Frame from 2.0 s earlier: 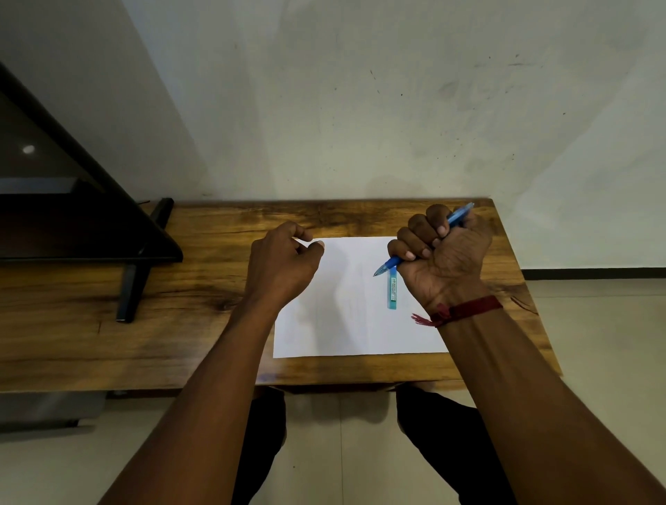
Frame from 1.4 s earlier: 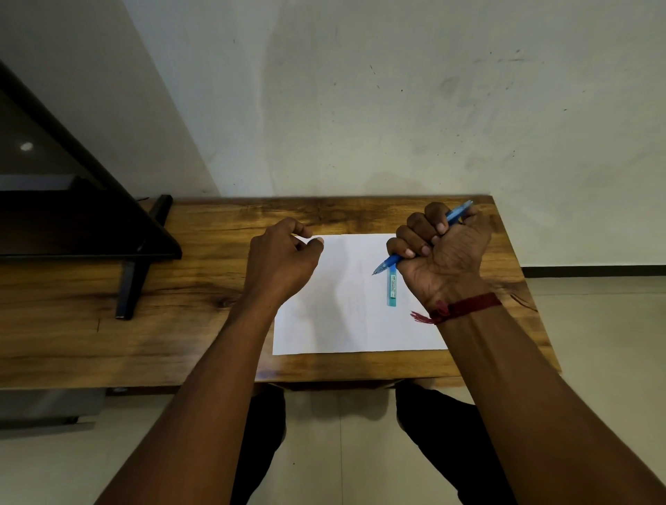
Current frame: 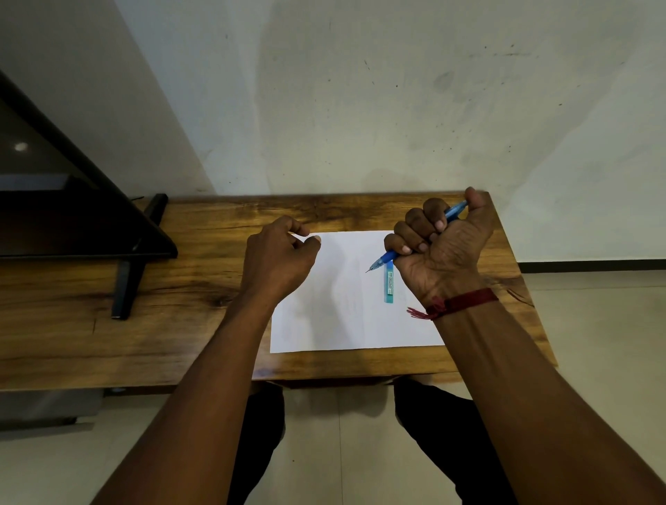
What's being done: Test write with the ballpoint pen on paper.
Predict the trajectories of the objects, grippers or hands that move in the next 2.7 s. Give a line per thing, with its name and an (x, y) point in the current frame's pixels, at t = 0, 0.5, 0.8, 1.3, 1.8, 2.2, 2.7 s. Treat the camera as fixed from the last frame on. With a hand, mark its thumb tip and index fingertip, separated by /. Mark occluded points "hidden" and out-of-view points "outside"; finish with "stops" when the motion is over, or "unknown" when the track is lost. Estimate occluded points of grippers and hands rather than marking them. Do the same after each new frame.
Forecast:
blue click pen: (417, 236) (418, 235) (409, 236) (359, 261) (349, 285) (343, 294) (342, 294)
left hand: (314, 234)/(307, 233) (314, 234)/(306, 233) (313, 239)/(305, 237) (307, 245)/(300, 243) (304, 266)/(296, 257) (305, 266)/(291, 257) (307, 256)/(297, 244)
right hand: (466, 189)/(439, 229) (471, 187)/(438, 230) (451, 193)/(420, 222) (356, 235)/(354, 235) (331, 263)/(346, 254) (328, 269)/(346, 258) (325, 270)/(341, 254)

